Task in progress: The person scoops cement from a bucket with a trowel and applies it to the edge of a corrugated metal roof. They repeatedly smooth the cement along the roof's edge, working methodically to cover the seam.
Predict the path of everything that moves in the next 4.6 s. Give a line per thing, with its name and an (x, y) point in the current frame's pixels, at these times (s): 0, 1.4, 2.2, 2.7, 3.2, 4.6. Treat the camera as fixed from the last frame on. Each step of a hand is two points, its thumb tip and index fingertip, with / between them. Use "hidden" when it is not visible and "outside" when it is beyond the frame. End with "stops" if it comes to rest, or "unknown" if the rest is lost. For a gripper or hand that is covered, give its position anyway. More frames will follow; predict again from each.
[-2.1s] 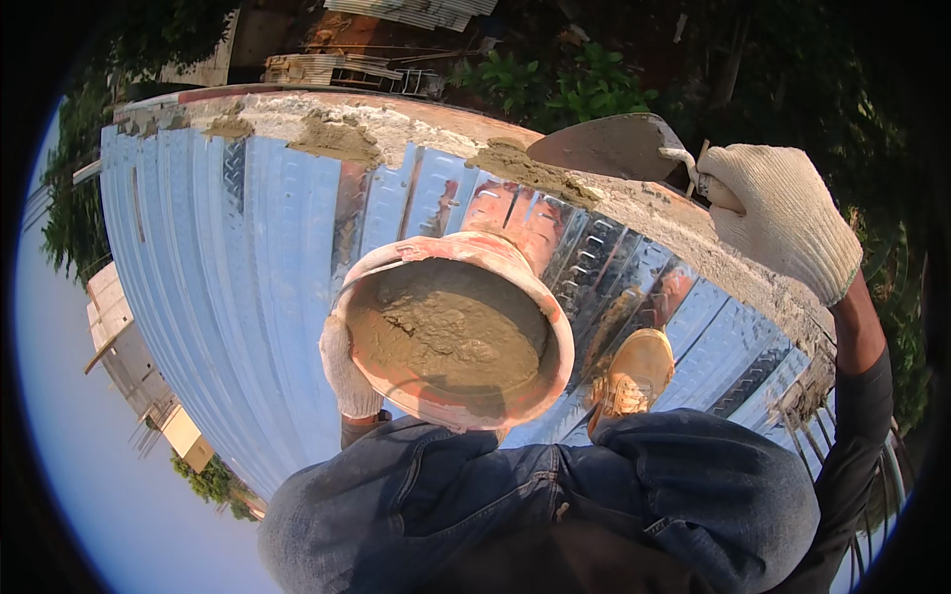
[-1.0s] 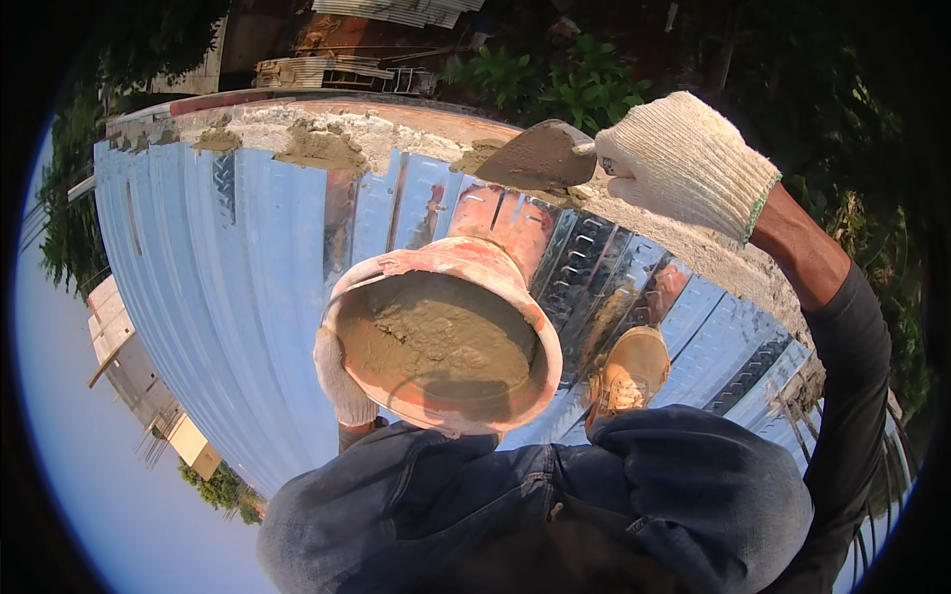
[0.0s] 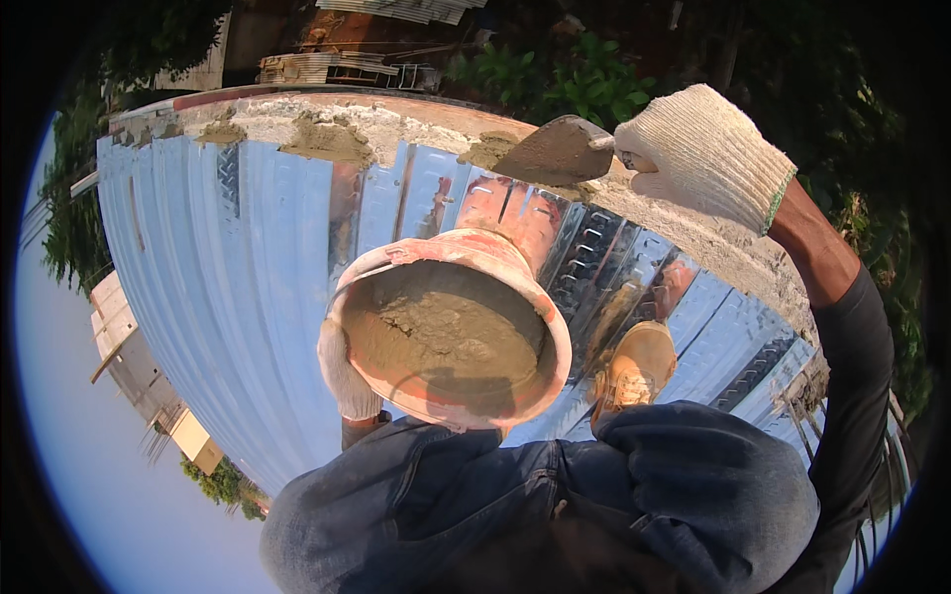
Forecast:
pink plastic cement bucket: (450, 331) (451, 320) (453, 330) (451, 332) (455, 333) (460, 312)
metal trowel with wooden handle: (563, 153) (568, 159) (564, 166) (571, 166) (543, 164) (560, 210)
left hand: (320, 325)/(346, 288) (325, 312)/(351, 279) (322, 325)/(347, 286) (322, 323)/(349, 287) (323, 325)/(351, 289) (331, 306)/(353, 274)
right hand: (641, 170)/(635, 144) (667, 224)/(669, 198) (616, 191)/(647, 201) (642, 176)/(678, 189) (584, 174)/(626, 186) (667, 285)/(676, 250)

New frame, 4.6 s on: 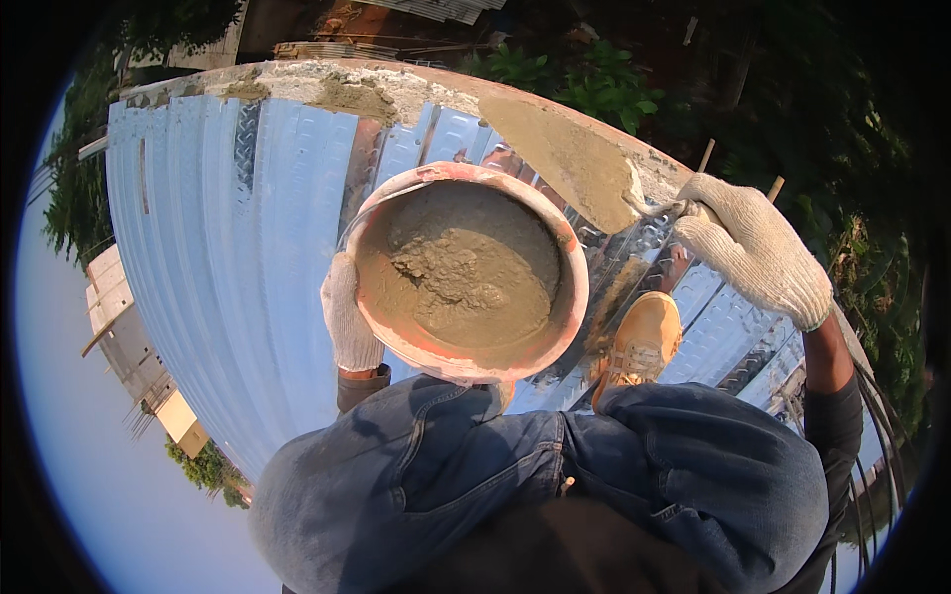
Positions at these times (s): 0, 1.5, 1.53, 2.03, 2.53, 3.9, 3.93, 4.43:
pink plastic cement bucket: (467, 273) (450, 259) (447, 260) (447, 274) (450, 282) (453, 277) (455, 277) (466, 264)
metal trowel with wooden handle: (572, 163) (555, 311) (560, 300) (669, 86) (594, 77) (569, 153) (575, 155) (544, 134)
right hand: (674, 231)/(681, 208) (662, 392)/(662, 363) (669, 386)/(667, 357) (703, 204)/(714, 188) (651, 172)/(655, 145) (662, 224)/(654, 206) (669, 231)/(661, 212) (624, 187)/(619, 168)

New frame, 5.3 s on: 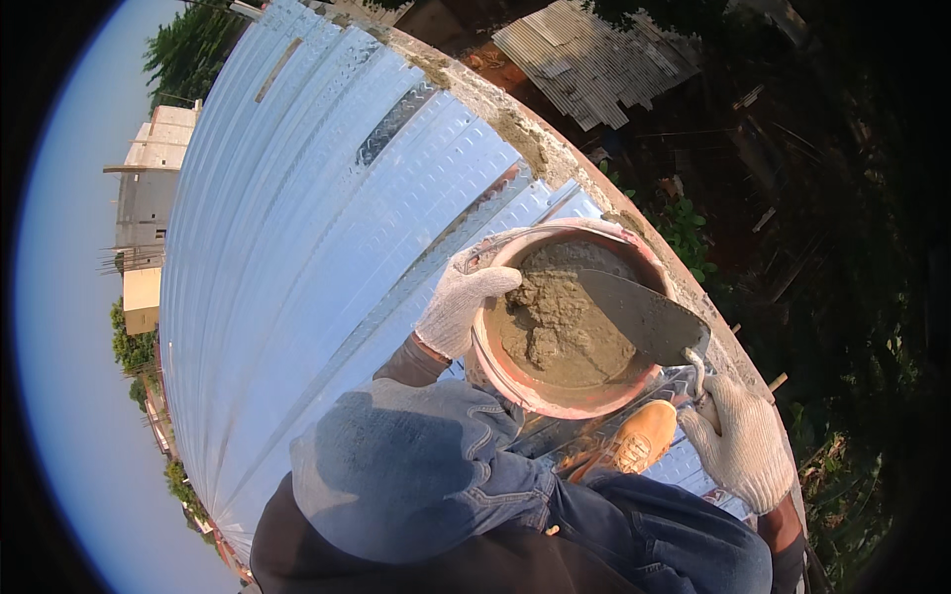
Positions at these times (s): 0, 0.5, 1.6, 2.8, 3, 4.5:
pink plastic cement bucket: (571, 318) (616, 327) (588, 307) (533, 283) (534, 284) (611, 317)
metal trowel with wooden handle: (654, 319) (646, 308) (633, 373) (739, 411) (760, 389) (614, 372)
left hand: (516, 277)/(523, 237) (597, 276)/(606, 237) (543, 227)/(553, 200) (493, 205)/(509, 194) (495, 207)/(512, 194) (579, 251)/(581, 210)
right hand: (685, 426)/(708, 409) (676, 398)/(686, 370) (661, 460)/(666, 451) (746, 466)/(755, 468) (764, 453)/(770, 451) (656, 457)/(661, 450)

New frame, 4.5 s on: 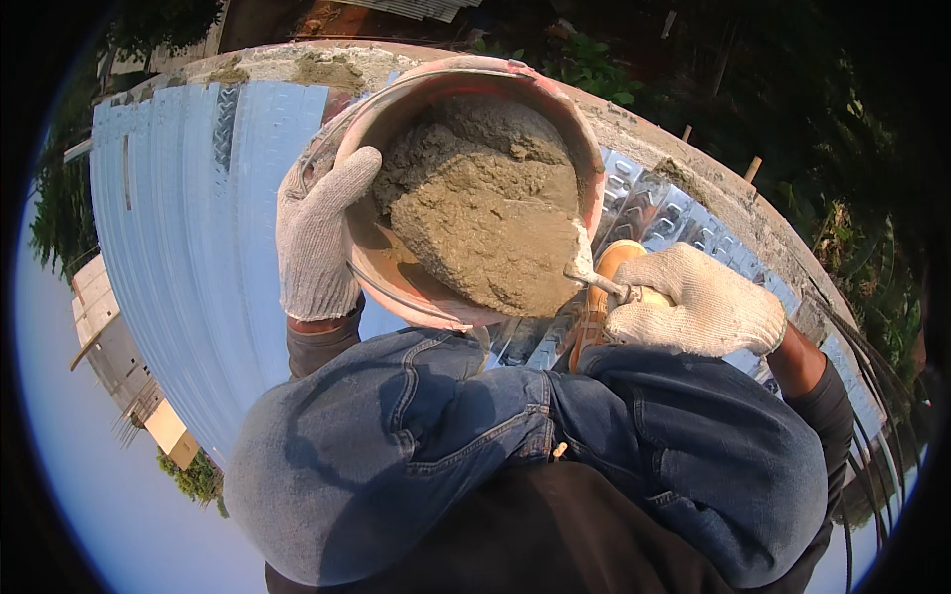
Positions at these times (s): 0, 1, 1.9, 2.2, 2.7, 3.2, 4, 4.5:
pink plastic cement bucket: (467, 193) (405, 198) (402, 196) (403, 200) stops
metal trowel with wooden handle: (513, 249) (710, 221) (721, 211) (768, 234) (729, 231) (729, 217) (736, 198) (736, 179)
left hand: (369, 151)/(365, 107) (312, 165)/(318, 136) stops
right hand: (616, 327)/(625, 309) (734, 277)/(747, 277) (760, 270)/(768, 265) (770, 302)/(777, 301) (746, 283)/(753, 278) (755, 282)/(763, 280) (793, 228)/(798, 227) (797, 211)/(795, 198)

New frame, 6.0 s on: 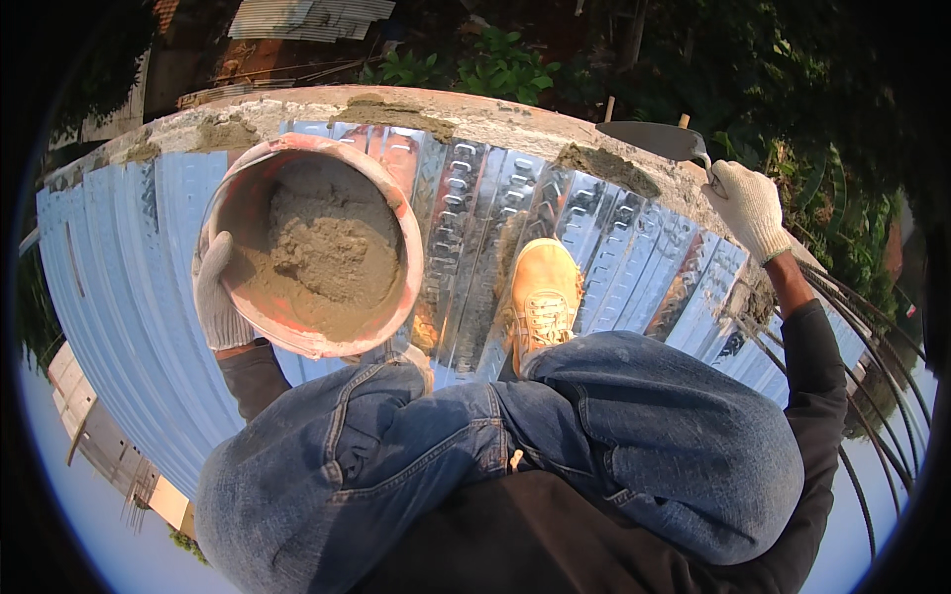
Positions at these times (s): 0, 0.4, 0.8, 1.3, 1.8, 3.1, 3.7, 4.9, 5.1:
metal trowel with wooden handle: (661, 140) (636, 178) (643, 164) (558, 95) (594, 124) (705, 177) (654, 212) (652, 194) (605, 136)
right hand: (706, 189)/(717, 184) (679, 230)/(688, 218) (686, 219)/(693, 213) (620, 137)/(628, 131) (659, 154)/(661, 146) (701, 243)/(713, 243) (643, 290)/(657, 276) (703, 245)/(706, 239) (673, 234)/(682, 215)

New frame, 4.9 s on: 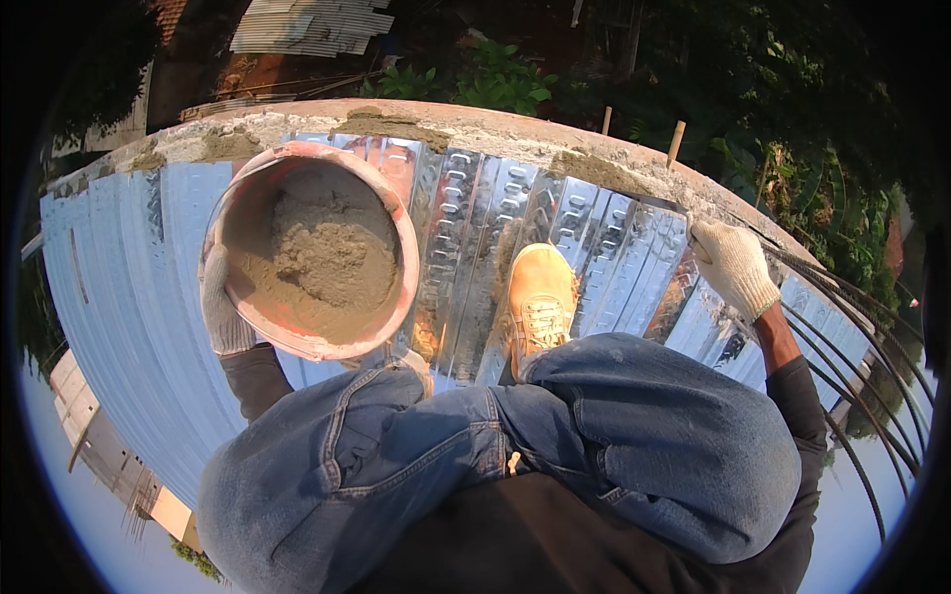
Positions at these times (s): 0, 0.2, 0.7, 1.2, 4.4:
pink plastic cement bucket: (314, 252) (331, 244) (354, 245) (357, 248) hidden
metal trowel with wooden handle: (654, 200) (604, 143) (386, 203) (413, 282) (654, 191)
left hand: (222, 246)/(232, 216) (238, 242)/(240, 203) (283, 215)/(278, 168) (295, 217)/(290, 169) unknown
right hand: (704, 250)/(708, 244) (672, 236)/(681, 218) (481, 263)/(473, 228) (512, 329)/(514, 283) (721, 232)/(719, 223)

